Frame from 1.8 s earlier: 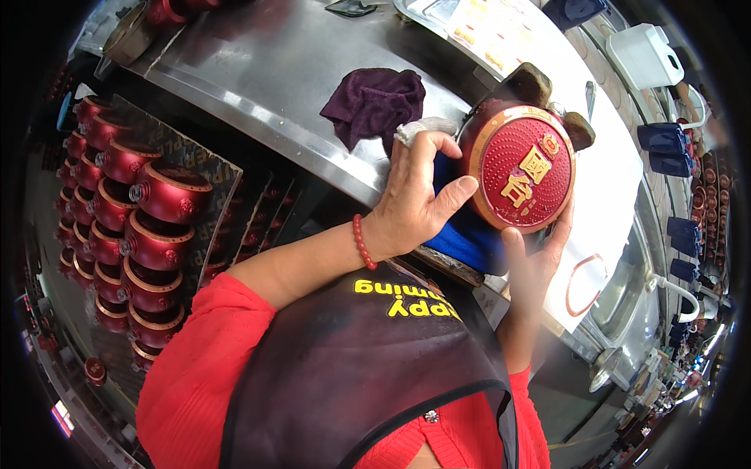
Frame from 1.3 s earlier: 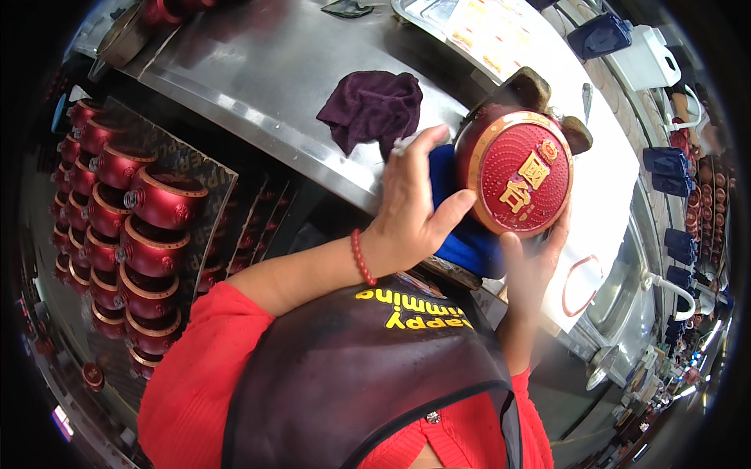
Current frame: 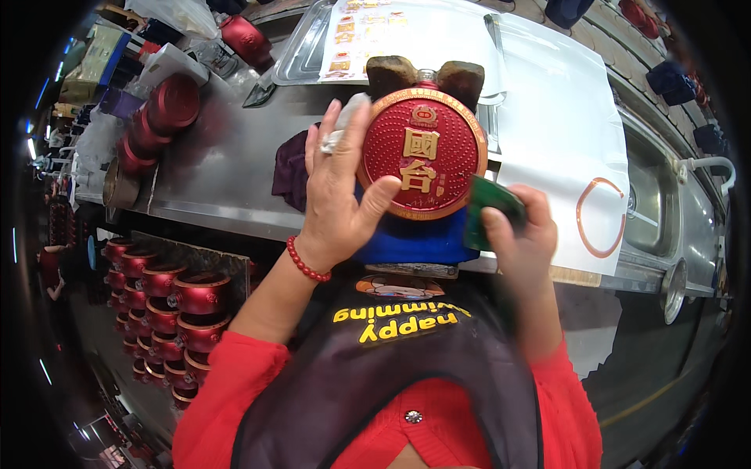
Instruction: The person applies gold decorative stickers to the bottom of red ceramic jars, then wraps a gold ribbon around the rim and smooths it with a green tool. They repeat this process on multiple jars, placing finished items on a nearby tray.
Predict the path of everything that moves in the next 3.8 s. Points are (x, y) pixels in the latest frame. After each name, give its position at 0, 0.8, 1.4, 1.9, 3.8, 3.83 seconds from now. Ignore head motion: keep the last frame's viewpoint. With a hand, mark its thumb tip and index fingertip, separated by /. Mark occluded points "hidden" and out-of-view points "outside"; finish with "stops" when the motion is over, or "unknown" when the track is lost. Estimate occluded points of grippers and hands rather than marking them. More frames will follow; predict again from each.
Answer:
green scraper: (490, 211) (519, 184) (517, 185) (517, 182) (480, 204) (481, 203)
left hand: (412, 187)/(379, 105) (474, 116)/(451, 94) (480, 127)/(450, 94) (487, 114)/(458, 91) (421, 219)/(347, 127) (422, 219)/(346, 128)
right hand: (492, 204)/(508, 183) (519, 171)/(521, 154) (516, 174)/(515, 157) (514, 171)/(515, 154) (474, 202)/(495, 177) (475, 202)/(496, 177)

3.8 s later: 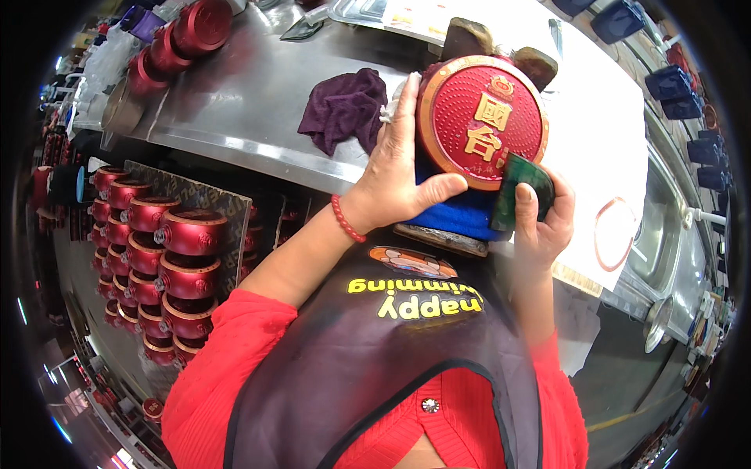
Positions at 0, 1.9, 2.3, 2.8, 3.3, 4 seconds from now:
green scraper: (521, 189) (550, 192) (535, 187) (529, 181) (544, 187) (561, 190)
purple cloth: (343, 108) (361, 104) (491, 54) (490, 56) (492, 167) (515, 97)
left hand: (465, 190)/(408, 77) (366, 108)/(360, 84) (457, 77)/(466, 62) (456, 73)/(465, 59) (453, 202)/(490, 190) (473, 138)/(499, 128)
right hand: (517, 186)/(540, 168) (548, 202)/(559, 184) (536, 179)/(548, 164) (534, 170)/(541, 158) (553, 179)/(553, 165) (570, 187)/(571, 173)

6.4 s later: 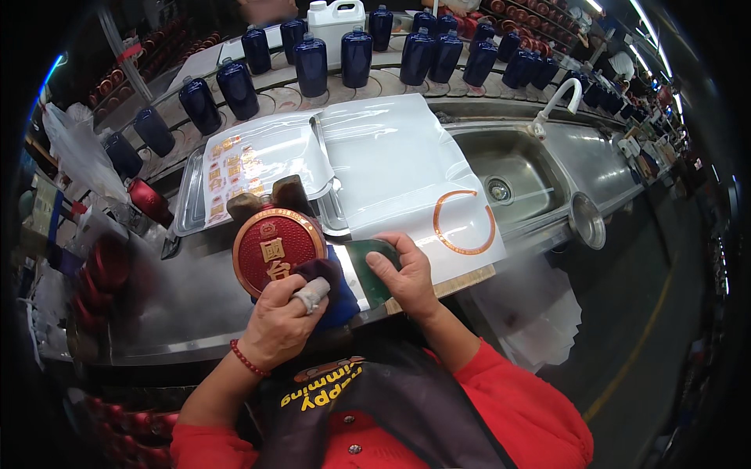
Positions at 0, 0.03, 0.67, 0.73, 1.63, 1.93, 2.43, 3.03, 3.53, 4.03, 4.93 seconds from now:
red ceramic jar with gold rim: (279, 252) (279, 252) (279, 252) (279, 252) (281, 288) (272, 317) outside outside outside hidden hidden
red ceramic jar with plain rim: (90, 312) (90, 312) (90, 312) (90, 312) (90, 312) (90, 312) (90, 312) (90, 312) (90, 312) (90, 306) (103, 290)
green scraper: (371, 267) (363, 271) (340, 248) (343, 245) hidden hidden (273, 337) (259, 325) (248, 314) hidden hidden
purple cloth: (317, 277) (311, 280) (230, 296) stops
left hand: (310, 307)/(322, 296) (304, 315)/(317, 303) (271, 317)/(244, 267) (258, 304)/(235, 256) (256, 253)/(257, 240) (226, 303)/(225, 288) unknown
right hand: (364, 257)/(366, 241) (357, 264)/(359, 246) (338, 239)/(342, 223) (342, 237)/(344, 222) (351, 291)/(323, 258) (350, 278)/(318, 254) (265, 331)/(225, 325) (253, 297)/(230, 287) (242, 300)/(223, 302) (371, 272)/(354, 245) (280, 291)/(253, 238)

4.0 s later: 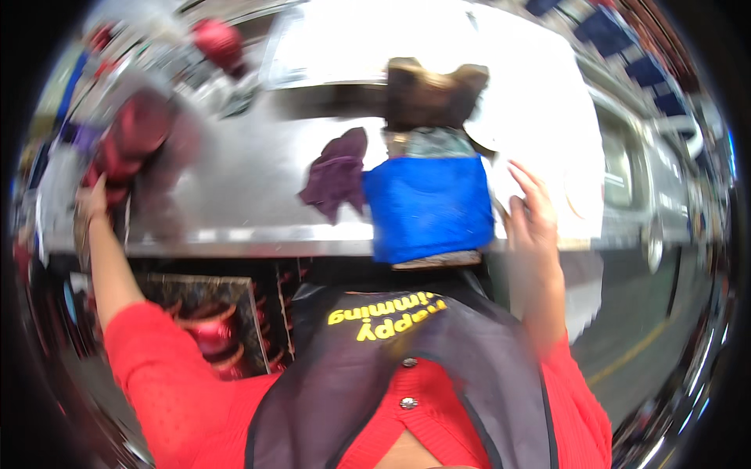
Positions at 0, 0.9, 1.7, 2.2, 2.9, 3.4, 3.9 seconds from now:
red ceramic jar with plain rim: (106, 182) (130, 161) (442, 159) (446, 179) (434, 154) (438, 137) (439, 140)
gold character sticker: hidden hidden hidden hidden hidden (554, 111) (456, 146)
left hand: (102, 171)/(81, 180) (68, 152)/(92, 122) (437, 136)/(417, 104) (439, 143)/(416, 107) (420, 126)/(398, 93) (421, 135)/(394, 99) (453, 178)/(389, 104)
right hand: (512, 200)/(508, 165) (423, 192)/(424, 116) (470, 29)/(440, 15) (496, 29)/(475, 28) (528, 63)/(534, 67) (569, 115)/(575, 111) (459, 128)/(471, 116)

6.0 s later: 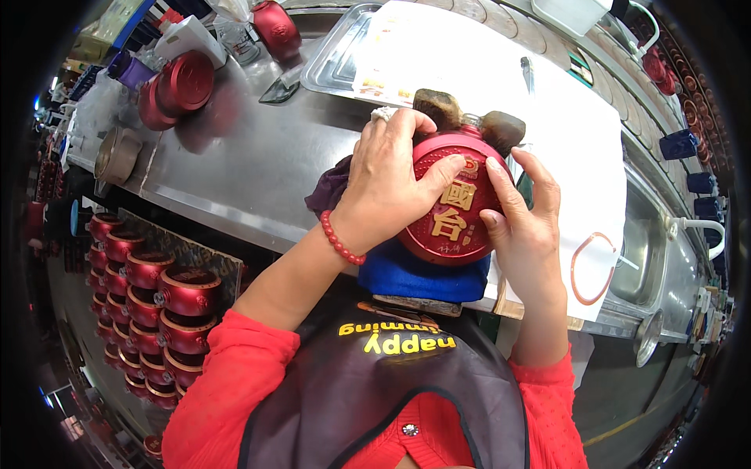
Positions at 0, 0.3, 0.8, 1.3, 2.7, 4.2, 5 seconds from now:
green scraper: (523, 190) (521, 189) (511, 235) (511, 235) (483, 205) hidden hidden
left hand: (462, 163)/(428, 132) (455, 159)/(425, 125) (444, 220)/(406, 135) (444, 226)/(406, 135) (452, 291)/(470, 250) (415, 254)/(419, 210) (430, 241)/(437, 200)
right hand: (482, 209)/(486, 166) (483, 210)/(488, 166) (468, 227)/(516, 168) (474, 225)/(514, 167) (487, 201)/(491, 188) (572, 290)/(567, 270) (535, 250)/(540, 224)

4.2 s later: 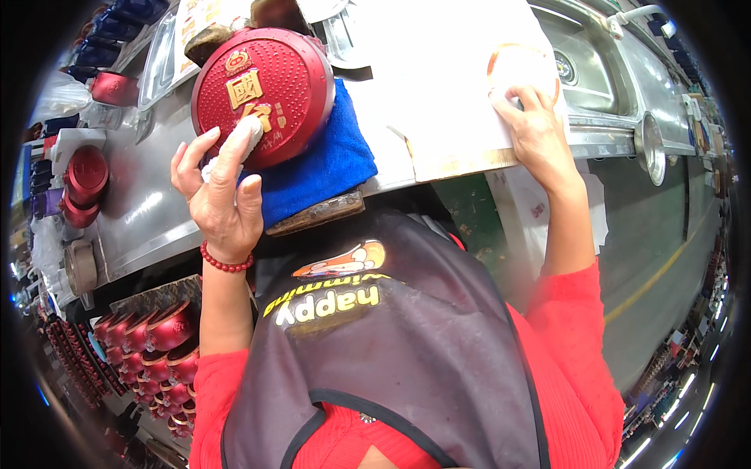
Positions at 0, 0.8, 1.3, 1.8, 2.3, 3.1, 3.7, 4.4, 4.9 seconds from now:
white decal sheet: hidden hidden hidden (465, 123) (482, 107) (476, 110) (472, 104) (460, 110) (481, 108)
left hand: (258, 173)/(245, 132) (269, 151)/(247, 112) (458, 210)/(472, 196) (454, 191)/(454, 188) (448, 125)/(437, 95) (451, 120)/(439, 101) (444, 116)/(427, 106) (449, 106)/(433, 99) (458, 154)/(464, 139)
right hand: (521, 122)/(500, 102) (442, 97)/(424, 68) (551, 171)/(556, 155) (476, 142)/(473, 136) (478, 117)/(476, 110) (491, 117)/(492, 112) (485, 112)/(478, 108) (473, 121)/(469, 107) (478, 116)/(476, 99)

